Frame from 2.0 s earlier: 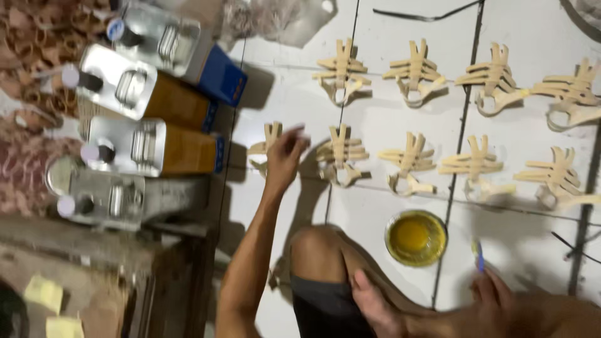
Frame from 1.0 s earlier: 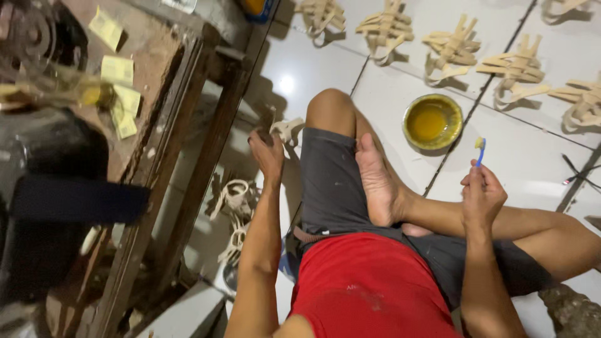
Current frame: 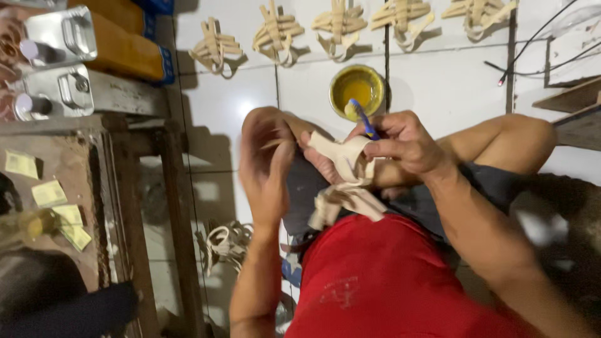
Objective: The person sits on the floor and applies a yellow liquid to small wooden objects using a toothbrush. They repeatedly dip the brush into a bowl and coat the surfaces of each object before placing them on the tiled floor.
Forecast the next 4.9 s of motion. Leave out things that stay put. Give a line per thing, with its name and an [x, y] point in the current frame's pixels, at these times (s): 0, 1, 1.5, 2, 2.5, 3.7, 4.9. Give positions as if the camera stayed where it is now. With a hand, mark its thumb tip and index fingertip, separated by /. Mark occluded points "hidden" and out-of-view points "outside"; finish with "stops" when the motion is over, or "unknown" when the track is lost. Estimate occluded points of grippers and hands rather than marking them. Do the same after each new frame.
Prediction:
blue toothbrush: [364, 122] [382, 127] [409, 113] [365, 134] [426, 98] [409, 131] [375, 95]
beige woven sandal upper: [346, 178] [361, 147] [361, 175] [353, 136] [359, 138] [365, 190] [343, 137]
left hand: [295, 148]/[287, 132] [343, 145]/[346, 130] [356, 157]/[345, 123] [339, 147]/[338, 129] [343, 151]/[337, 130] [372, 149]/[367, 148] [319, 141]/[315, 127]
right hand: [371, 148]/[356, 138] [363, 138]/[376, 131] [384, 135]/[377, 121] [361, 147]/[366, 128] [395, 129]/[394, 111] [376, 162]/[380, 143] [380, 116]/[362, 120]

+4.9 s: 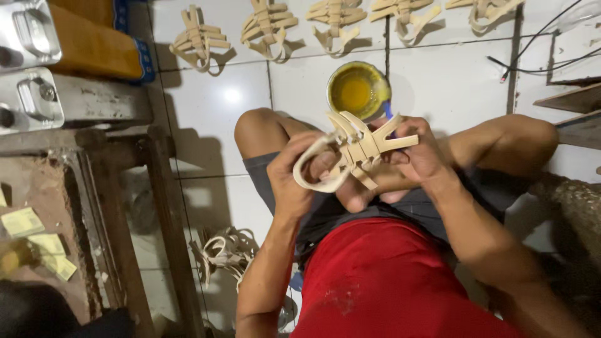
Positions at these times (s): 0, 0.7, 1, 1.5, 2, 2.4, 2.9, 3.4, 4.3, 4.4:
blue toothbrush: [386, 105] [438, 97] [439, 112] [433, 126] [416, 113] [357, 95] [439, 105] [401, 123] [415, 129] [396, 140]
beige woven sandal upper: [352, 152] [370, 171] [370, 176] [363, 163] [342, 155] [303, 155] [348, 176] [355, 181] [364, 189] [366, 190]
left hand: [328, 159]/[323, 143] [356, 177]/[370, 171] [360, 184]/[356, 171] [353, 174]/[351, 156] [337, 164]/[321, 148] [298, 159]/[298, 146] [340, 145]/[339, 129] [355, 149]/[358, 131] [362, 204]/[370, 185] [367, 209]/[376, 188]
right hand: [392, 128]/[371, 131] [431, 135]/[407, 127] [429, 142]/[412, 137] [399, 149]/[397, 144] [404, 136]/[392, 124] [369, 104]/[370, 106] [458, 126]/[447, 115] [423, 133]/[415, 121] [410, 155]/[402, 141] [392, 169]/[389, 157]

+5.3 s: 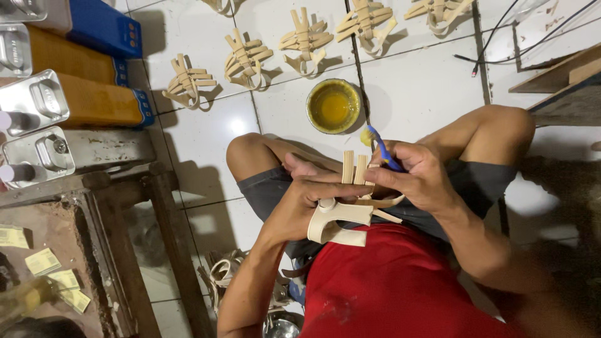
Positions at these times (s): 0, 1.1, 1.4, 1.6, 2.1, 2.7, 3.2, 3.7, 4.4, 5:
blue toothbrush: [381, 149] [383, 161] [389, 144] [370, 148] [388, 143] [406, 127] [376, 139] [340, 109] [362, 149] [387, 129]
beige woven sandal upper: [347, 202] [337, 209] [331, 198] [335, 195] [323, 186] [322, 178] [335, 185] [317, 190] [327, 195] [322, 191]
left hand: [349, 223]/[363, 188] [340, 232]/[357, 201] [338, 221]/[349, 183] [338, 215]/[351, 179] [330, 207]/[336, 165] [338, 196]/[337, 164] [300, 172]/[320, 169] [321, 194]/[317, 169] [336, 195]/[335, 160] [330, 192]/[326, 160]
right hand: [372, 173]/[373, 170] [402, 159]/[390, 155] [410, 148]/[399, 136] [400, 157]/[388, 142] [408, 148]/[396, 144] [409, 146]/[395, 143] [363, 161]/[364, 153] [350, 114]/[351, 115] [389, 152]/[374, 139] [404, 136]/[395, 124]

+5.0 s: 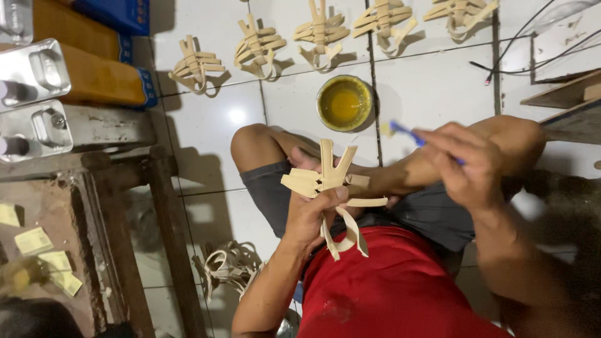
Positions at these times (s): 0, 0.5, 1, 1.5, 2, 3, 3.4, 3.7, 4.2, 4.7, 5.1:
blue toothbrush: [408, 134] [384, 134] [397, 145] [393, 148] [408, 148] [398, 149] [474, 114] [415, 143] [353, 104] [404, 143] [382, 140]
beige woven sandal upper: [333, 192] [342, 197] [330, 170] [337, 169] [329, 163] [327, 162] [316, 159] [312, 166] [254, 183] [285, 136] [289, 145]
left hand: [343, 194]/[340, 161] [343, 200]/[349, 160] [332, 157]/[330, 137] [335, 155]/[330, 128] [332, 152]/[326, 126] [332, 153]/[327, 123] [330, 163]/[345, 145] [324, 179]/[330, 156] [271, 193]/[287, 179] [329, 140]/[315, 135] [338, 146]/[322, 140]
right hand: [424, 143]/[416, 130] [413, 149]/[407, 135] [419, 159]/[412, 148] [418, 156]/[413, 140] [426, 161]/[422, 150] [417, 166]/[414, 151] [481, 140]/[470, 132] [428, 156]/[421, 141] [367, 112]/[368, 111] [423, 161]/[420, 145] [403, 154]/[401, 138]

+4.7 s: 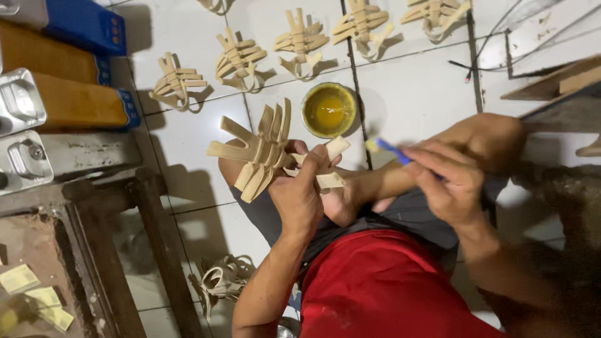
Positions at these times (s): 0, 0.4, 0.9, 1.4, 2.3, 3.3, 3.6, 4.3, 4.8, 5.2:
blue toothbrush: [392, 150] [370, 149] [370, 150] [417, 108] [402, 128] [365, 101] [353, 101] [356, 99] [364, 101] [370, 98]
beige woven sandal upper: [272, 155] [277, 165] [273, 162] [187, 92] [142, 5] [141, 38] hidden hidden hidden hidden
bunch of beige sandal uppers: [224, 284] [224, 284] [224, 284] [224, 284] [224, 284] [224, 284] [224, 284] [208, 289] [175, 196] [184, 183]
left hand: [318, 153]/[304, 148] [327, 158]/[310, 153] [324, 161]/[308, 156] [185, 108]/[199, 99] [150, 32]/[158, 34] [175, 180]/[170, 172] [189, 264]/[178, 262] [222, 262]/[208, 262] [216, 191]/[202, 182] [211, 192]/[202, 178]
right hand: [412, 167]/[408, 151] [391, 161]/[388, 146] [399, 165]/[391, 153] [425, 121]/[420, 115] [414, 141]/[415, 135] [377, 111]/[374, 105] [365, 111]/[360, 109] [367, 109]/[364, 106] [375, 112]/[372, 110] [380, 110]/[376, 108]

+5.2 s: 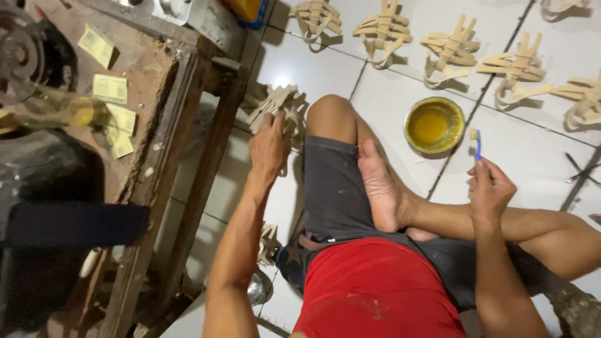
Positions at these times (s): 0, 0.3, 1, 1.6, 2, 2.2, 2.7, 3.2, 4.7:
blue toothbrush: [477, 146] [480, 149] [447, 143] [482, 142] [482, 154] [450, 173] [476, 183] [479, 173] [535, 186]
bunch of beige sandal uppers: [278, 111] [279, 106] [287, 120] stops
beige woven sandal upper: hidden hidden [309, 117] [411, 169] [426, 186] [431, 175] [447, 183] [447, 189] [452, 190]
left hand: [284, 134]/[285, 117] [278, 123]/[277, 111] [297, 101]/[283, 109] [407, 146]/[408, 125] [418, 159]/[422, 168] [417, 158]/[420, 167] [436, 165]/[438, 167] [442, 180]/[444, 186] [428, 188]/[433, 165]
right hand: [479, 162]/[475, 158] [481, 166]/[478, 159] [440, 164]/[441, 149] [449, 159]/[441, 153] [456, 168]/[456, 158] [435, 175]/[451, 161] [451, 191]/[468, 176] [447, 189]/[467, 168] [477, 197]/[480, 188]

